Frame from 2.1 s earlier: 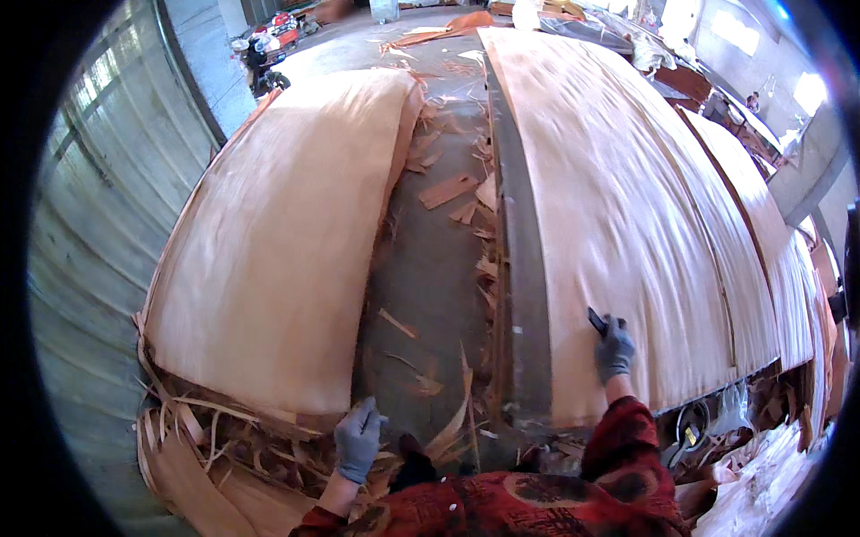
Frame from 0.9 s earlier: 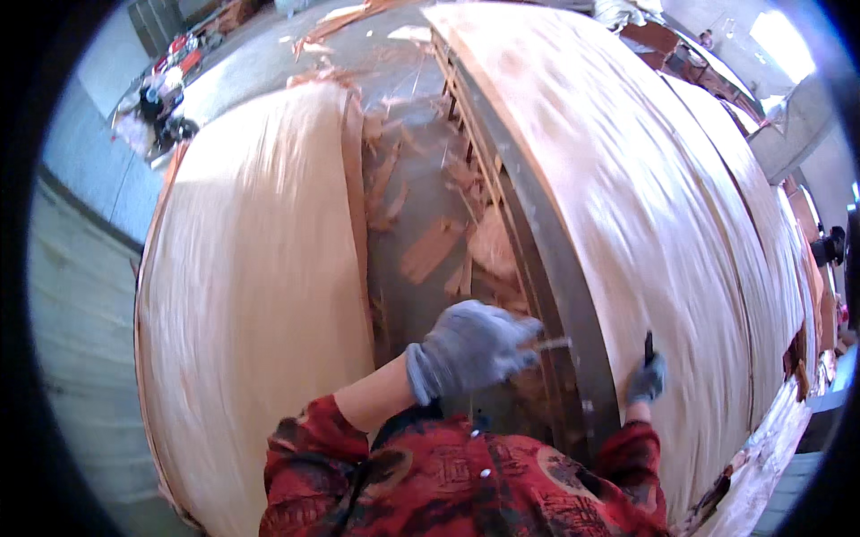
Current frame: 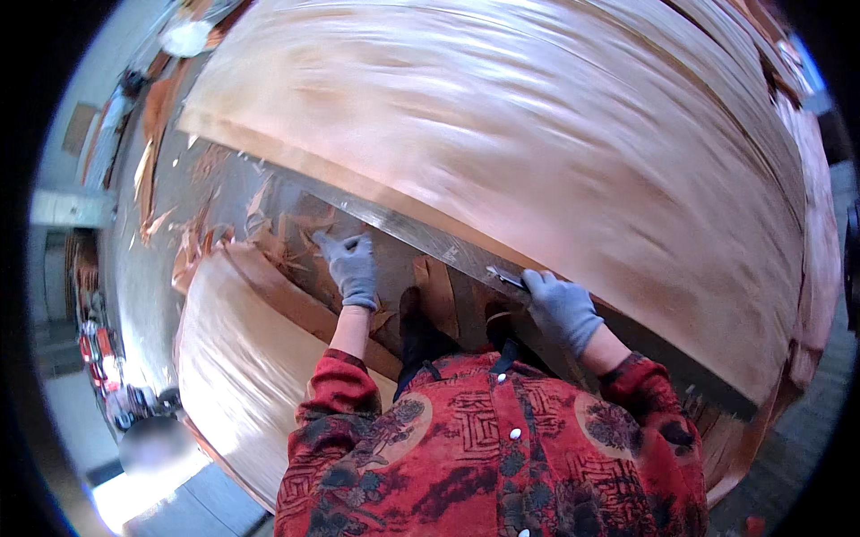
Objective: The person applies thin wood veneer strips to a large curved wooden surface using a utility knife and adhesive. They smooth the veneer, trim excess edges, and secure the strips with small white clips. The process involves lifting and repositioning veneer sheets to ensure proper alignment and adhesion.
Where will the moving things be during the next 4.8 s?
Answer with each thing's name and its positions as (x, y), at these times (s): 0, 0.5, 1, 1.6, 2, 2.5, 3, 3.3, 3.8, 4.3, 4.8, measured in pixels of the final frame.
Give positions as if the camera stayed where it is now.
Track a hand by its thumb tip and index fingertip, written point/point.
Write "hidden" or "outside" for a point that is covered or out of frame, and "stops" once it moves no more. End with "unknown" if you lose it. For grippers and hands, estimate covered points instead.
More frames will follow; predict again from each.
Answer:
black utility knife: (508, 278) (502, 255) (504, 262) (496, 273) (577, 346) (627, 372) (669, 412) (741, 456) (626, 340) (685, 386) hidden
long narrow veneer strip: (370, 191) (370, 191) (378, 194) (401, 214) (428, 240) (493, 272) (498, 262) (561, 228) (515, 235) (573, 282) (379, 209)
left hand: (361, 235)/(317, 227) (349, 205)/(352, 214) (345, 184)/(358, 192) (337, 185)/(349, 192) (312, 209)/(323, 208) (258, 175)/(273, 173) unknown
right hand: (531, 292)/(534, 281) (508, 271)/(517, 271) (508, 278)/(521, 278) (507, 289)/(513, 288) (558, 331)/(559, 345) (634, 353)/(616, 361) (663, 387)/(655, 390) (740, 418)/(743, 416) (611, 325)/(607, 332) (676, 369)/(673, 376) (674, 412)/(675, 406)

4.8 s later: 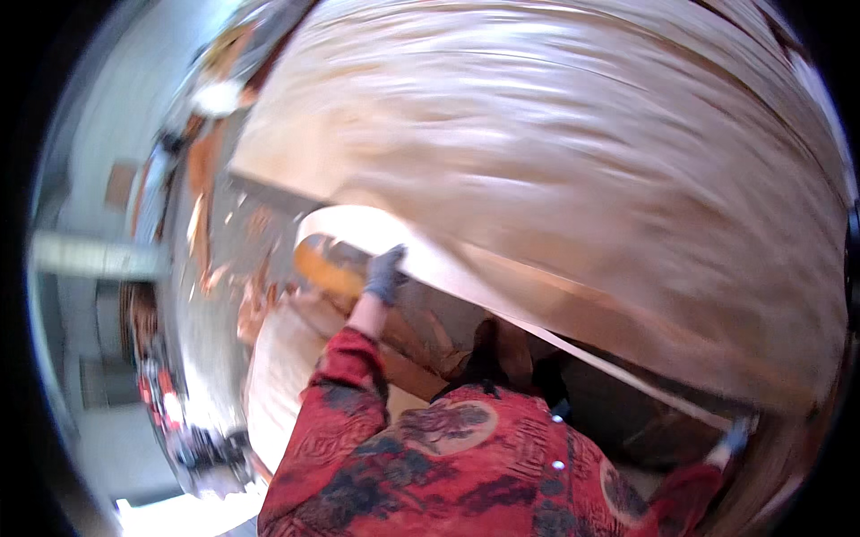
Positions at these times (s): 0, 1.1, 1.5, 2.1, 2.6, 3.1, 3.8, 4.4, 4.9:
black utility knife: hidden (625, 364) (626, 313) (633, 305) (629, 282) (628, 279) (623, 282) (630, 291) (630, 291)
long narrow veneer strip: (443, 271) (489, 324) (528, 301) (565, 316) (571, 306) (565, 309) (673, 335) (789, 381) (789, 381)
left hand: (399, 245)/(403, 243) (386, 269)/(393, 277) (381, 205)/(397, 226) (509, 284)/(518, 240) (503, 279)/(508, 261) (491, 289)/(506, 224) (571, 328)/(574, 278) (618, 357)/(649, 313) (749, 381)/(777, 342)
right hand: (743, 418)/(744, 411) (637, 375)/(638, 370) (629, 334)/(639, 330) (634, 325)/(645, 324) (621, 309)/(641, 291) (614, 308)/(649, 286) (600, 316)/(642, 285) (658, 375)/(694, 362) (741, 444)/(758, 440)

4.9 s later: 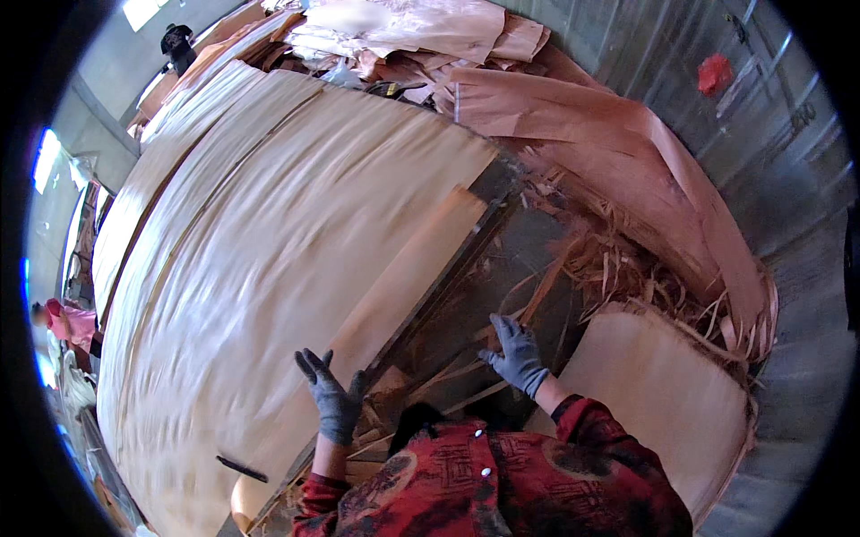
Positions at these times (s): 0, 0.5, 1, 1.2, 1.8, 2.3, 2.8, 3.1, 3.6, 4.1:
white tape strip: hidden hidden hidden hidden hidden hidden (375, 65) (387, 61) (361, 77) (378, 59)
left hand: (359, 375)/(304, 351) (460, 199)/(421, 166) (455, 181)/(423, 158) (462, 199)/(431, 180) (478, 189)/(434, 176) (451, 90)/(440, 95) (367, 67)/(378, 66) (360, 68)/(355, 72) (372, 78)/(364, 83) (386, 70)/(397, 73)
right hand: (483, 353)/(497, 316) (607, 219)/(612, 209) (563, 131)/(559, 131) (512, 100)/(506, 101) (416, 75)/(413, 77) (356, 85)/(347, 81) (408, 55)/(404, 56) (458, 50)/(452, 51) (380, 69)/(378, 71) (388, 51)/(372, 65)

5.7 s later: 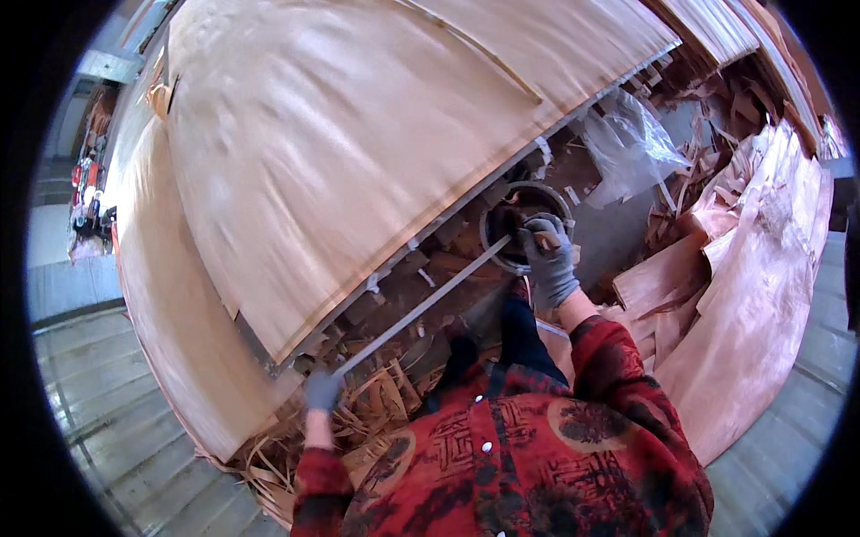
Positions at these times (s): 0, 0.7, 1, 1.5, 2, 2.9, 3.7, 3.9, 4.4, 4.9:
long narrow veneer strip: (188, 228) (188, 228) (188, 228) (188, 228) (188, 228) (188, 228) (190, 203) (203, 216) (186, 220) (187, 221)
white tape strip: (423, 306) (352, 367) (317, 397) (264, 442) (219, 402) (165, 294) (256, 335) (269, 365) (258, 316) (270, 329)
left hand: (343, 377)/(334, 381) (381, 403)/(380, 405) (294, 414)/(300, 426) (259, 470)/(260, 471) (215, 409)/(222, 408) (166, 304)/(165, 314) (229, 268)/(232, 240) (237, 275)/(245, 263) (228, 271)/(237, 259) (232, 285)/(244, 273)
right hand: (525, 236)/(528, 227) (388, 395)/(371, 378) (355, 375)/(353, 373) (286, 407)/(282, 401) (224, 403)/(217, 394) (173, 309)/(165, 297) (252, 336)/(258, 329) (261, 358)/(267, 353) (251, 323)/(255, 323) (263, 335)/(265, 338)

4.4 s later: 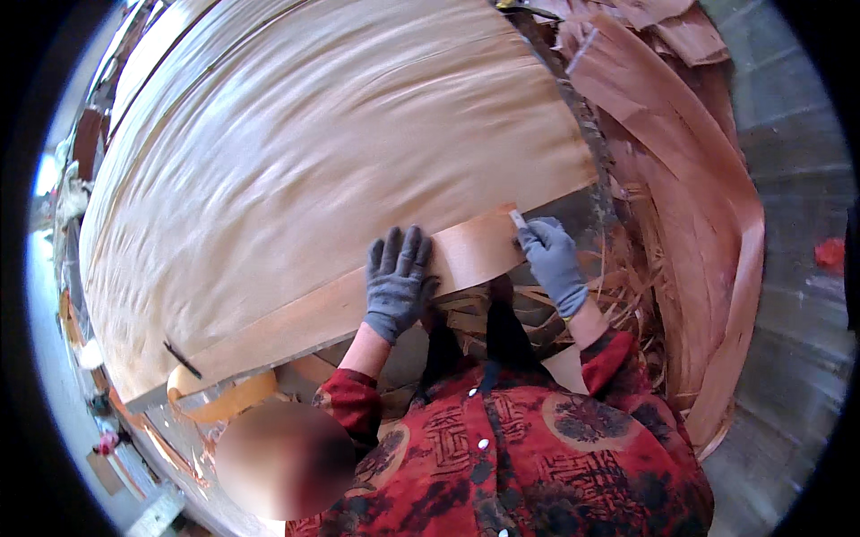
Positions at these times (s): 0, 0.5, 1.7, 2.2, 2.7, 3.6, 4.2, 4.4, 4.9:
long narrow veneer strip: (329, 311) (332, 309) (376, 298) (384, 296) (384, 297) stops
white tape strip: (517, 219) (538, 211) (593, 189) (592, 188) (585, 194) (591, 182) (588, 184) (598, 179) (569, 183)
left hand: (435, 281)/(428, 237) (459, 273)/(452, 231) (534, 252)/(533, 208) (533, 251)/(536, 212) (535, 252)/(548, 223) stops
right hand: (525, 234)/(525, 236) (544, 222)/(546, 231) (598, 202)/(597, 214) (598, 202)/(596, 212) (597, 209)/(591, 213) (594, 188)/(594, 194) (592, 192)/(592, 197) (600, 194)/(597, 199) (574, 186)/(575, 212)

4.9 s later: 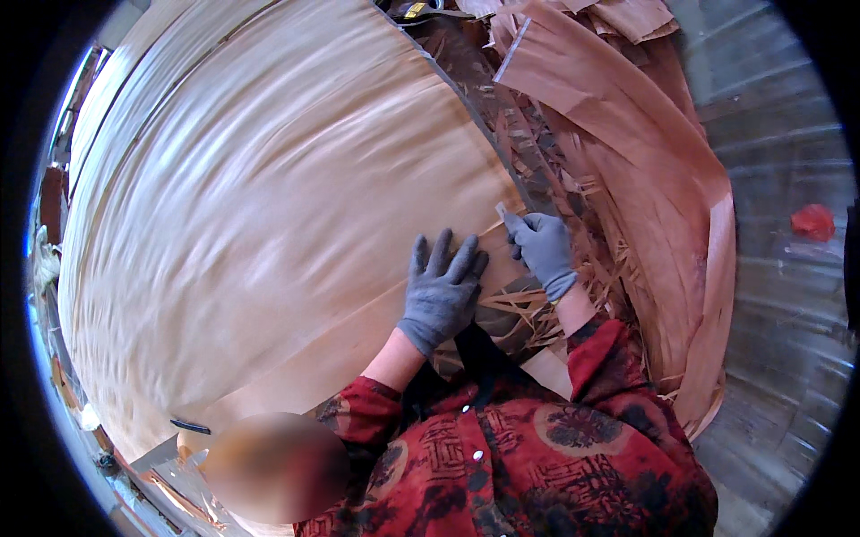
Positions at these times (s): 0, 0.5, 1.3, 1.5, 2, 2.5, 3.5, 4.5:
black utility knife: (191, 426) (191, 426) (191, 426) (191, 426) (188, 413) (151, 371) (157, 378) (157, 378)
long narrow veneer strip: (339, 352) (336, 351) (292, 382) (292, 382) (278, 380) (247, 404) (331, 364) (317, 366)
white tape strip: (503, 211) (497, 212) (488, 213) (486, 213) (512, 197) (519, 209) (471, 241) (343, 310)
left hand: (474, 290)/(485, 253) (495, 269)/(511, 223) (459, 267)/(465, 233) (287, 350)/(254, 345) (200, 411)/(189, 434) (185, 378)/(156, 387) (267, 385)/(231, 358) (279, 373)/(267, 364)
right hand: (508, 214)/(513, 240) (517, 229)/(521, 241) (492, 240)/(484, 246) (489, 225)/(484, 234) (513, 206)/(510, 214) (515, 215)/(512, 230) (474, 257)/(469, 264) (342, 313)/(377, 331)

